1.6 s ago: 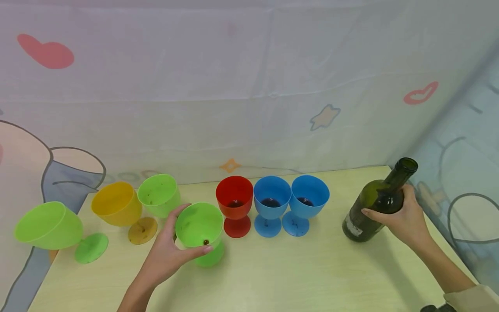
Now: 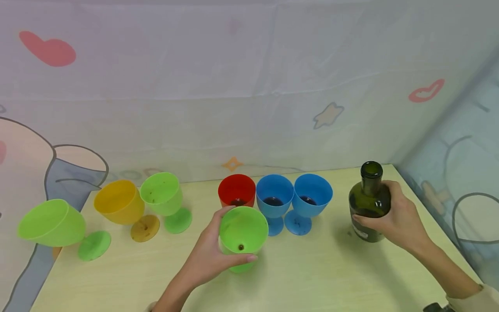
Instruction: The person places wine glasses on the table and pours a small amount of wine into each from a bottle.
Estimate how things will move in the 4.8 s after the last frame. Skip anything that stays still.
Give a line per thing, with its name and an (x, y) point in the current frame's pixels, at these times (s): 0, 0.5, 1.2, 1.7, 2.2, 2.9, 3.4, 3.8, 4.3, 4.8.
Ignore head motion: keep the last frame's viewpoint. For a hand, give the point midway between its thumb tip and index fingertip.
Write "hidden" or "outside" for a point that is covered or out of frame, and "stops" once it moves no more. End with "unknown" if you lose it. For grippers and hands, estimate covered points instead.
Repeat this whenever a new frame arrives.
green plastic goblet: (243, 236) (249, 236) (257, 233) (263, 232) stops
dark green wine bottle: (370, 203) (362, 202) (360, 208) (356, 207) (358, 205) (364, 200) (366, 197) stops
left hand: (244, 224) (250, 225) (257, 222) (261, 221) (263, 223) stops
right hand: (359, 198) (355, 204) (343, 207) (336, 208) (334, 206) stops

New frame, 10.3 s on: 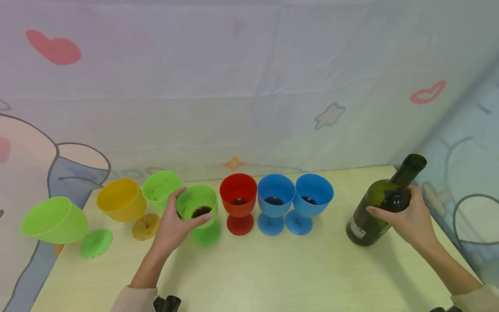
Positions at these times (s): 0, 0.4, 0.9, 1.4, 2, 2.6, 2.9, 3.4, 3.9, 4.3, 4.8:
green plastic goblet: (199, 212) (202, 206) (203, 202) stops
green plastic goblet: (162, 192) (162, 192) (162, 192) (162, 192) (162, 192) (162, 192) (162, 192) (165, 194) (166, 196) (163, 202) (157, 219)
left hand: (199, 197) (201, 191) (201, 187) (201, 187) (194, 198) (157, 186) (161, 179) (166, 179) (167, 182) (164, 187) (158, 202)

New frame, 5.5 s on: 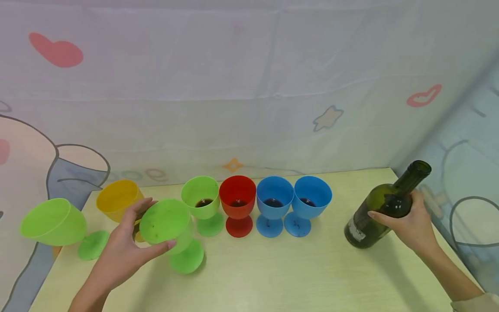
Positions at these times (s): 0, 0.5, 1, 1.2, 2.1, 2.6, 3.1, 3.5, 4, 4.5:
green plastic goblet: (169, 231) (191, 229) (214, 227) (221, 229) (239, 232) (246, 231) (256, 232) (263, 234) stops
dark green wine bottle: (383, 209) (377, 209) (371, 208) (368, 209) (365, 209) (359, 211) (357, 215) (358, 212) (359, 210) (361, 205)
left hand: (166, 214) (190, 215) (211, 214) (218, 215) (239, 220) (246, 220) (255, 223) (263, 227) stops
right hand: (378, 197) (371, 199) (362, 202) (358, 203) (355, 204) (348, 208) (344, 213) (339, 212) (334, 211) (332, 207)

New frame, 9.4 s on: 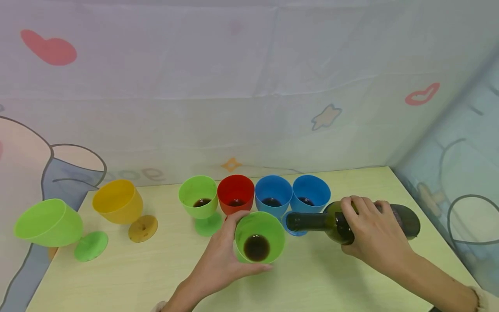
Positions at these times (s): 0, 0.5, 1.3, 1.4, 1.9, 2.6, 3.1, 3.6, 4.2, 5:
green plastic goblet: (260, 238) (235, 240) (198, 243) (194, 242) (179, 237) (164, 220) (160, 211) hidden hidden (164, 206)
dark green wine bottle: (355, 222) (352, 213) (369, 207) (369, 207) (370, 205) (373, 205) (374, 205) (377, 206) (378, 206) (382, 207)
left hand: (259, 230) (236, 232) (200, 233) (197, 232) (180, 225) (160, 205) (156, 196) unknown
right hand: (336, 220) (346, 212) (359, 201) (360, 200) (361, 197) (366, 196) (369, 195) (372, 195) (374, 195) (378, 196)

